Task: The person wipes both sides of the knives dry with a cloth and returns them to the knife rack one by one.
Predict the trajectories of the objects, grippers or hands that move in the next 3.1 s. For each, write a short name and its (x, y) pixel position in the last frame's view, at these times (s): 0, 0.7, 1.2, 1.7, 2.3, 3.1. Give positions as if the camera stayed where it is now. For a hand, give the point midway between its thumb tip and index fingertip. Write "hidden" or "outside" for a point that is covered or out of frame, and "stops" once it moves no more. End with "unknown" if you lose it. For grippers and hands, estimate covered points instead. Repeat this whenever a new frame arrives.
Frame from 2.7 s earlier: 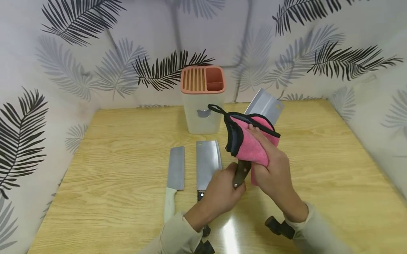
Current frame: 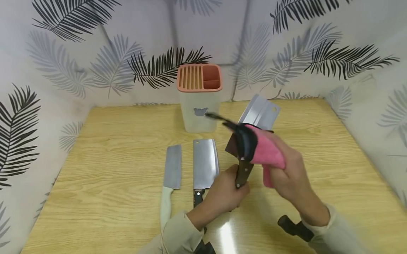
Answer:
pink cloth with black trim: (259, 147) (253, 140) (291, 99) (310, 108) (298, 115) (282, 126)
cleaver with brown wooden handle: (254, 120) (238, 158) (249, 152) (238, 149) (236, 161) (237, 167)
left hand: (242, 179) (239, 184) (242, 185) (242, 173) (236, 168) (239, 177)
right hand: (261, 140) (253, 139) (291, 103) (314, 103) (303, 111) (286, 119)

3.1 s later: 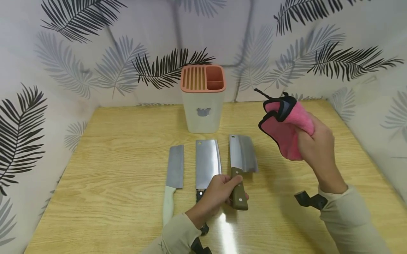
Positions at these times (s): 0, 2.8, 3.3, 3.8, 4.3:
pink cloth with black trim: (285, 127) (260, 132) (208, 163) (235, 128) (254, 123)
cleaver with brown wooden handle: (240, 166) (235, 177) stops
cleaver with black handle: (205, 176) (199, 167) (209, 128) (222, 165) (216, 155)
left hand: (241, 177) (201, 181) (211, 180) (218, 191) (214, 183)
right hand: (289, 120) (261, 124) (211, 166) (234, 130) (250, 131)

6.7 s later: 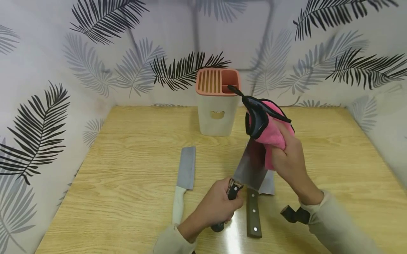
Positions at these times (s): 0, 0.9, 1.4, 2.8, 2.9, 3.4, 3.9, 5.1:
pink cloth with black trim: (268, 127) (235, 164) (262, 129) (264, 132) (272, 127) (287, 135) (238, 165) (269, 146)
cleaver with black handle: (248, 171) (248, 129) (246, 171) (247, 169) (248, 168) (239, 153) (252, 130) (239, 156)
left hand: (238, 194) (228, 183) (236, 193) (236, 191) (236, 192) (233, 182) (234, 184) (243, 184)
right hand: (264, 127) (231, 166) (257, 129) (262, 134) (269, 126) (284, 135) (239, 164) (262, 147)

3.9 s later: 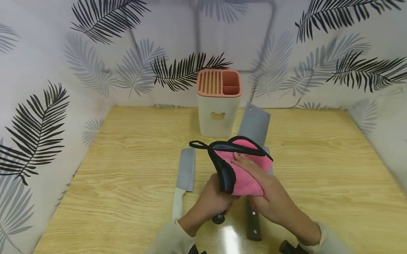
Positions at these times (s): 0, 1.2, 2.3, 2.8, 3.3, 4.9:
pink cloth with black trim: (238, 167) (271, 148) hidden (248, 156) (233, 156) (240, 162)
cleaver with black handle: (252, 132) (239, 158) (247, 160) (255, 123) (259, 124) (257, 126)
left hand: (235, 186) (243, 186) (237, 196) (237, 185) (233, 187) (236, 185)
right hand: (239, 166) (263, 149) unknown

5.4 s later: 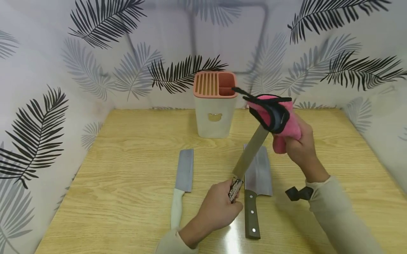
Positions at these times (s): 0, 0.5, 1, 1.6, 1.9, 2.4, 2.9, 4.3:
pink cloth with black trim: (277, 119) (255, 140) (230, 166) (266, 124) (287, 107) (234, 170) (248, 150) (237, 168)
cleaver with black handle: (245, 160) (244, 157) (243, 158) (242, 160) (250, 162) (256, 140) (262, 117) (256, 128)

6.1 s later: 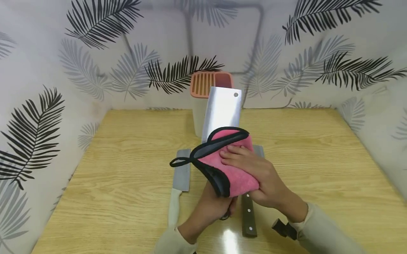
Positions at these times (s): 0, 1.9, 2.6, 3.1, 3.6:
pink cloth with black trim: (226, 162) (225, 159) (276, 108) (244, 157) (230, 161)
cleaver with black handle: hidden (235, 124) (240, 154) (240, 125) hidden
right hand: (229, 167) (226, 160) (266, 118) (244, 151) (228, 160)

